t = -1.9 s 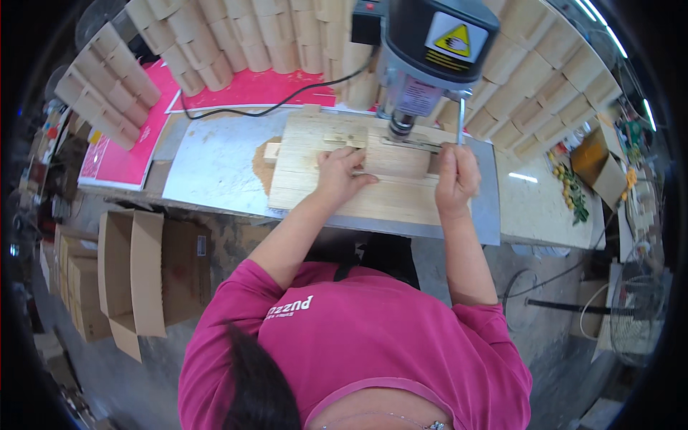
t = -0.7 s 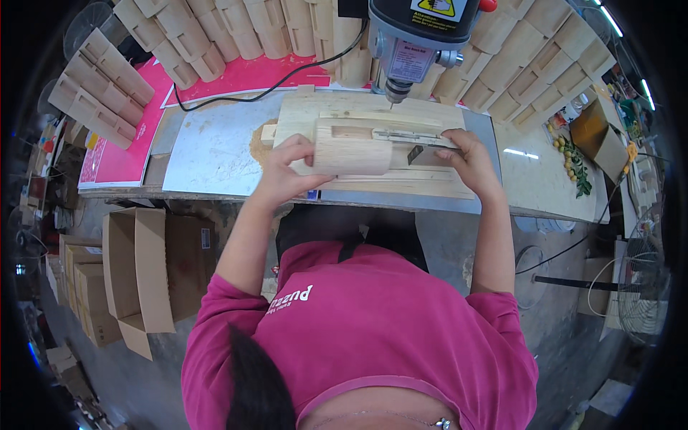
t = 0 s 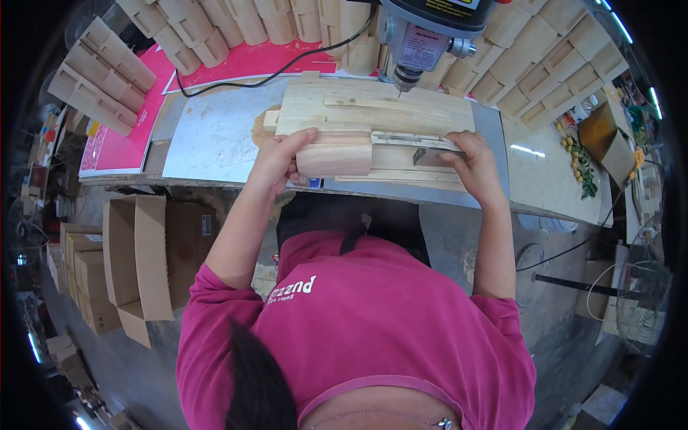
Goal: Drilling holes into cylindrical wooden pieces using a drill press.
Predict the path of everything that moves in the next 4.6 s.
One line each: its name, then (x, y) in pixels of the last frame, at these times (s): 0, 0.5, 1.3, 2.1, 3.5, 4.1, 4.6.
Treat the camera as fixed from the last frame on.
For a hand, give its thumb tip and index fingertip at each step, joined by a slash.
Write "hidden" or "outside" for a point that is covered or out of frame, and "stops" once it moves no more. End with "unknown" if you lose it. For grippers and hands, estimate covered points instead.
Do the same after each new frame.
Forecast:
slotted wooden cylinder: (334, 153) (391, 152) (378, 115) (390, 119) (398, 117) (403, 119) (405, 117)
wooden drilling jig with metal bracket: (419, 156) (434, 158) (421, 123) (436, 125) (442, 127) (446, 128) (449, 129)
drill press feed lever with red knob: (497, 5) (497, 5) (497, 5) (488, 63) (482, 47) (469, 77) (501, 9)
left hand: (310, 128)/(309, 145) (367, 183)/(356, 147) (350, 148)/(346, 119) (357, 147)/(351, 124) (374, 147)/(371, 119) (375, 147)/(371, 117) (385, 144)/(377, 119)
right hand: (445, 155)/(449, 138) (445, 159)/(452, 140) (435, 117)/(442, 96) (517, 66)/(511, 58) (512, 35)/(502, 43) (471, 108)/(463, 109) (507, 1)/outside

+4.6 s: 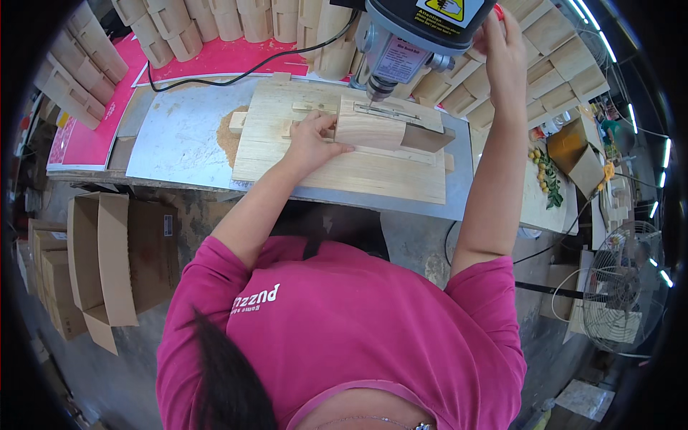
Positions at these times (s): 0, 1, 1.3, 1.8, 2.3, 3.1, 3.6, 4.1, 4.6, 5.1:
slotted wooden cylinder: (371, 124) (288, 158) (291, 165) (354, 162) (352, 122) (345, 122) (341, 122) (341, 123) (365, 125) (366, 126)
wooden drilling jig with metal bracket: (415, 138) (377, 170) (379, 170) (396, 170) (392, 136) (391, 135) (388, 134) (386, 133) (407, 136) (405, 137)
drill press feed lever with red knob: (485, 24) (485, 18) (485, 18) (485, 18) (485, 18) (482, 40) (446, 92) (463, 58) (465, 63) (439, 91)
left hand: (349, 151)/(342, 125) (265, 137)/(263, 153) (274, 145)/(268, 163) (327, 192)/(319, 154) (323, 152)/(319, 118) (314, 152)/(314, 125) (311, 153)/(312, 126) (314, 153)/(313, 127) (335, 153)/(333, 128) (336, 153)/(337, 122)
right hand: (491, 15)/(483, 13) (403, 166)/(406, 150) (404, 166)/(408, 151) (405, 165)/(414, 150) (400, 130)/(408, 111) (489, 15)/(490, 26) (436, 123)/(434, 117) (485, 42)/(479, 51) (486, 50)/(480, 64) (422, 124)/(422, 117)

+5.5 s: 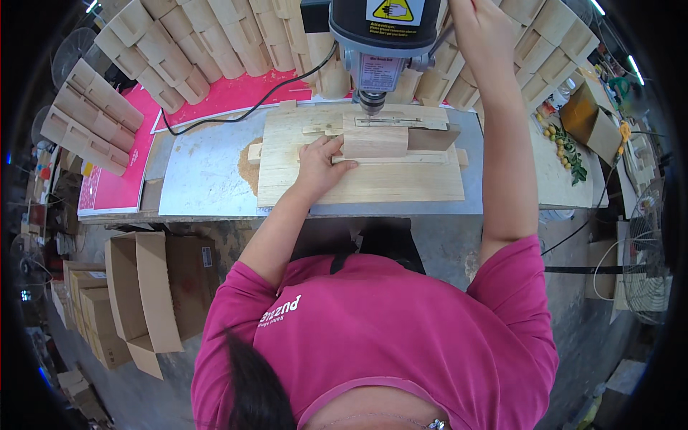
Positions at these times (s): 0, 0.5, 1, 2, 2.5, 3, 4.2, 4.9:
slotted wooden cylinder: (375, 137) (372, 140) (272, 189) (186, 181) (159, 188) (108, 190) (106, 183) (106, 183)
wooden drilling jig with metal bracket: (418, 141) (413, 144) (406, 172) (403, 177) (429, 182) (438, 182) (418, 188) (410, 189)
drill press feed lever with red knob: (443, 37) (444, 9) stops
left hand: (354, 168)/(347, 139) (354, 167)/(345, 150) (254, 182)/(255, 183) (216, 188)/(181, 187) (186, 193)/(162, 200) (124, 191)/(109, 201) (167, 47)/(138, 58) (205, 81)/(179, 85)
right hand: outside/(455, 3) (417, 127)/(416, 111) (425, 167)/(426, 150) (428, 176)/(428, 154) (455, 183)/(460, 162) (463, 188)/(469, 170) (448, 196)/(459, 183) (439, 194)/(453, 183)

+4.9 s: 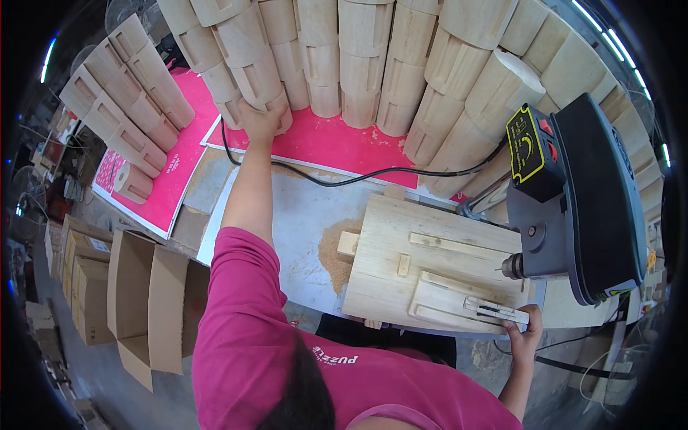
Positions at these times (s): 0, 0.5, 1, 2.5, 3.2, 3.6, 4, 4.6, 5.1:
slotted wooden cylinder: (220, 9) (220, 9) outside (416, 291) (465, 294) (463, 257) (448, 247) (445, 247) (443, 252)
wooden drilling jig with metal bracket: (480, 310) (482, 310) (480, 300) (479, 300) (499, 309) (499, 272) (492, 271) (487, 263) (485, 267)
drill press feed lever with red knob: (633, 264) (633, 264) (633, 264) (633, 264) (633, 264) (633, 264) (633, 264) (608, 286) (562, 283)
left hand: (286, 103)/(251, 94) (267, 55)/(204, 63) outside (436, 284)/(442, 269) (441, 321)/(440, 289) (438, 289)/(438, 252) (421, 274)/(424, 254) (418, 272)/(420, 255) (418, 281)/(420, 258)
right hand: (504, 323)/(519, 316) (504, 323)/(519, 315) (502, 315)/(515, 307) (499, 306)/(511, 296) (503, 307)/(521, 298) (503, 271)/(520, 256) (515, 269)/(533, 247) (624, 235)/(614, 239) (531, 293)/(531, 291)

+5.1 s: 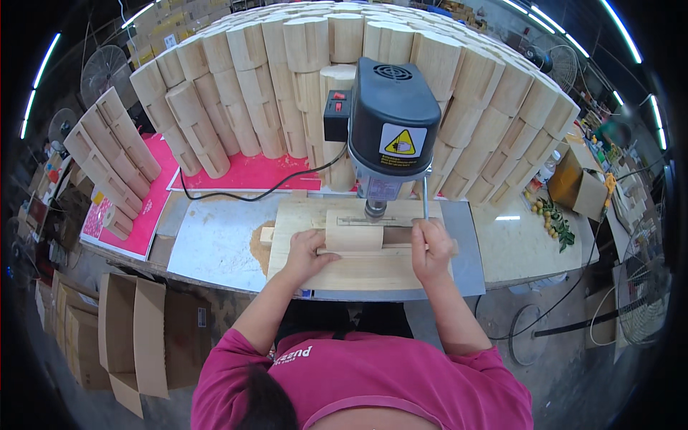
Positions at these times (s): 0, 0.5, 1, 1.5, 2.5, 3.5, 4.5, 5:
slotted wooden cylinder: (354, 233) (362, 231) (372, 227) (376, 230) (366, 242) (327, 262) (361, 227) (353, 227)
wooden drilling jig with metal bracket: (394, 235) (402, 233) (412, 230) (409, 233) (403, 248) (399, 262) (395, 235) (393, 231)
drill press feed lever with red knob: (426, 199) (433, 162) (430, 174) (428, 195) (440, 129) stops
left hand: (335, 260)/(332, 240) (346, 257)/(342, 235) (355, 255)/(351, 232) (357, 257)/(351, 240) (347, 261)/(336, 251) (309, 244)/(310, 256) (343, 258)/(332, 226) (335, 257)/(331, 231)
right hand: (417, 227)/(416, 226) (440, 130)/(443, 142) (445, 160)/(444, 167) (414, 227)/(415, 224) (411, 237)/(414, 226) (411, 258)/(418, 241) (395, 226)/(402, 210) (453, 139)/(457, 125)

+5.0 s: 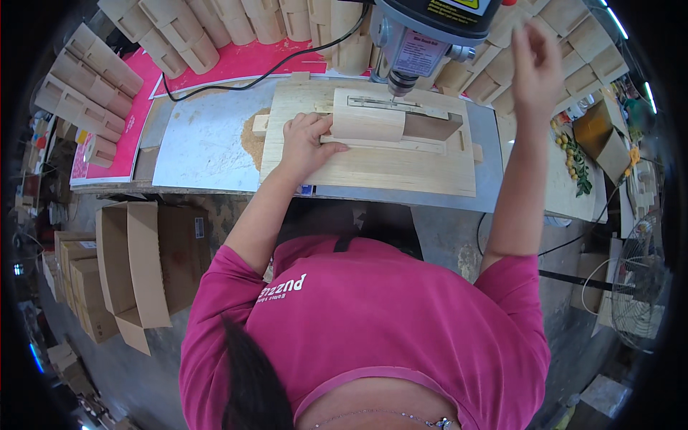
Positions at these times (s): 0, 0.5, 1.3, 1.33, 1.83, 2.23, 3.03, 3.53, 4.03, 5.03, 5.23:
slotted wooden cylinder: (369, 117) (371, 118) (371, 118) (369, 118) (399, 120) (399, 119) (401, 118) (380, 123) (282, 119) (333, 144) (363, 146)
wooden drilling jig with metal bracket: (416, 128) (418, 129) (419, 127) (417, 127) (444, 133) (443, 133) (445, 133) (430, 140) (419, 155) stops
drill press feed lever with red knob: (502, 8) (496, 55) (485, 74) (485, 67) (501, 43) (477, 87) (506, 16) (509, 10) stops
left hand: (344, 150)/(342, 120) (345, 150)/(343, 120) (345, 150)/(340, 119) (345, 151)/(339, 120) (371, 150)/(369, 118) (372, 151)/(368, 117) (381, 147)/(369, 115) (358, 150)/(346, 122) (274, 135)/(261, 110) (317, 115)/(303, 140) (332, 116)/(328, 144)
right hand: (510, 36)/(514, 24) (518, 29)/(519, 40) (481, 87)/(481, 93) (490, 69)/(491, 76) (513, 2)/(516, 20) (466, 111)/(464, 119) outside (449, 127)/(449, 119) (451, 149)/(453, 141) (446, 159)/(452, 145) (443, 155)/(449, 139)

